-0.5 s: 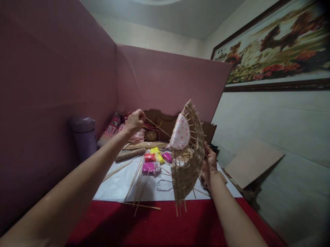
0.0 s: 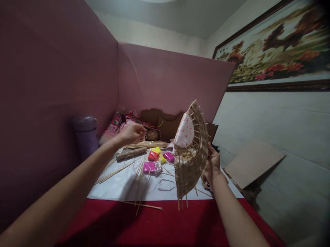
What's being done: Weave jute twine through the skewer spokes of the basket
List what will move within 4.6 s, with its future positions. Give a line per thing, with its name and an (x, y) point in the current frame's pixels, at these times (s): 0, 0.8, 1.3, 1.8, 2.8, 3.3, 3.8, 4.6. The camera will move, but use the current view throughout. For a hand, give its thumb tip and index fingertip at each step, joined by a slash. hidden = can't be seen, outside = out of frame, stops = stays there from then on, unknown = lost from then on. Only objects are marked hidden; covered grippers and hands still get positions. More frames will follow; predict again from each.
fan-shaped jute and skewer basket: (193, 152) (189, 154) (189, 154) (187, 154) (186, 155) stops
jute twine strand: (142, 126) (126, 134) (145, 111) (145, 111) (146, 111) (152, 186) (153, 185) (149, 168)
right hand: (207, 143)/(203, 143) (205, 144)/(203, 143) (205, 144)/(202, 144) (204, 144)/(202, 144) (202, 146)/(200, 145) stops

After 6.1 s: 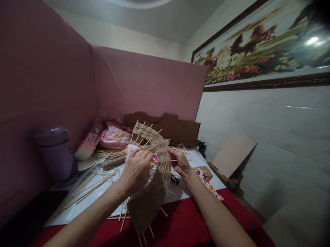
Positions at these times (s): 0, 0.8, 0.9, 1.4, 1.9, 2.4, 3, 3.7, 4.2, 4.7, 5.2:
fan-shaped jute and skewer basket: (154, 172) (155, 169) (154, 170) (132, 181) (131, 185) (133, 185) (127, 183) (127, 180) (130, 179) (127, 178) (128, 171)
jute twine strand: (125, 199) (133, 189) (132, 191) (155, 166) (150, 168) (153, 173) (152, 176) (153, 177) (157, 185) (159, 191) (162, 188)
left hand: (149, 163)/(156, 159) (156, 156)/(161, 145) (155, 156)/(160, 146) (133, 172)/(138, 160) (124, 178)/(133, 164) (128, 174)/(132, 161) (124, 172)/(125, 161) (126, 170)/(125, 159) (126, 168)/(126, 158) (125, 168)/(122, 158) (130, 162)/(126, 152)
right hand: (169, 149)/(170, 152) (175, 141)/(167, 145) (172, 143)/(167, 146) (157, 161)/(153, 161) (151, 168)/(150, 170) (151, 168)/(149, 168) (149, 171)/(149, 175) (155, 177)/(154, 180) (159, 185)/(156, 186) (162, 191)/(160, 195) (167, 192)/(163, 194)

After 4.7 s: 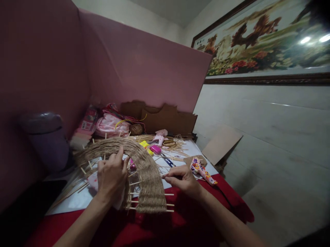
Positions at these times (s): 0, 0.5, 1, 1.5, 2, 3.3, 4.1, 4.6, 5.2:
fan-shaped jute and skewer basket: (130, 167) (131, 160) (128, 136) (132, 148) (131, 147) (137, 152) (145, 164) stops
jute twine strand: (162, 178) (166, 175) (168, 161) (163, 163) (163, 161) (165, 158) (164, 161) stops
left hand: (127, 157)/(123, 148) (132, 151)/(127, 142) (130, 132)/(127, 133) (129, 138)/(128, 136) (128, 140)/(126, 137) (132, 143)/(133, 135) (143, 153)/(146, 142) stops
right hand: (166, 178)/(164, 182) (171, 179)/(167, 181) (175, 163)/(170, 162) (163, 163)/(160, 162) (162, 161)/(162, 162) (172, 149)/(174, 153) (161, 157)/(163, 158) (162, 158)/(165, 157) (160, 159)/(164, 160)

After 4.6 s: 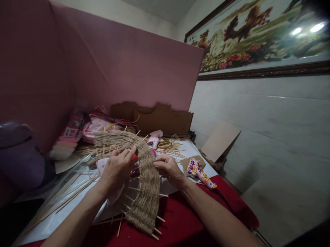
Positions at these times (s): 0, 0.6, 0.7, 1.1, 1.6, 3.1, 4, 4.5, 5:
fan-shaped jute and skewer basket: (136, 173) (137, 173) (137, 173) (137, 173) (137, 174) (133, 178) (137, 168) (134, 177) (132, 180)
jute twine strand: (157, 167) (154, 169) (154, 168) (153, 169) (153, 170) (161, 179) (161, 176) (161, 179) (158, 179)
left hand: (133, 159)/(136, 147) (136, 160)/(137, 147) (135, 160)/(137, 147) (136, 160)/(138, 148) (135, 160)/(137, 148) (142, 165)/(145, 167) (131, 167)/(146, 155) (136, 174)/(151, 170) (135, 172)/(146, 172)
right hand: (154, 164)/(158, 163) (151, 166)/(157, 166) (152, 166)/(157, 166) (150, 167)/(151, 167) (150, 168)/(152, 169) (154, 164)/(157, 168) (158, 163)/(159, 162) (157, 166)/(157, 168) (157, 170)/(158, 173)

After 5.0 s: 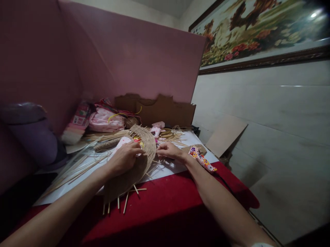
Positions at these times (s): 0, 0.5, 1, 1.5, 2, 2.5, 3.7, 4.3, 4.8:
fan-shaped jute and skewer basket: (133, 161) (132, 155) (132, 153) stops
floral-patterned hot glue gun: (201, 158) (201, 158) (201, 158) (201, 158) (201, 158) (201, 158) (197, 153) (207, 146) (203, 142)
left hand: (136, 154)/(146, 155) (150, 164)/(149, 168) (150, 161)/(148, 164) (147, 162)/(147, 165) (148, 162)/(145, 166) (146, 163)/(146, 165) stops
right hand: (157, 154)/(158, 156) (157, 153)/(160, 157) (155, 152)/(159, 157) (155, 152)/(159, 157) (155, 152)/(159, 157) (155, 152)/(158, 157) (197, 158)/(197, 148) (205, 150)/(203, 145) (202, 149)/(201, 150)

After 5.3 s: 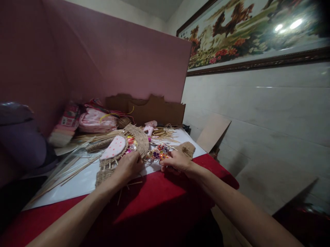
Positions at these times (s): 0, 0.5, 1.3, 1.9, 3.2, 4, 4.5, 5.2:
floral-patterned hot glue gun: (162, 154) (162, 153) (158, 151) (157, 151) stops

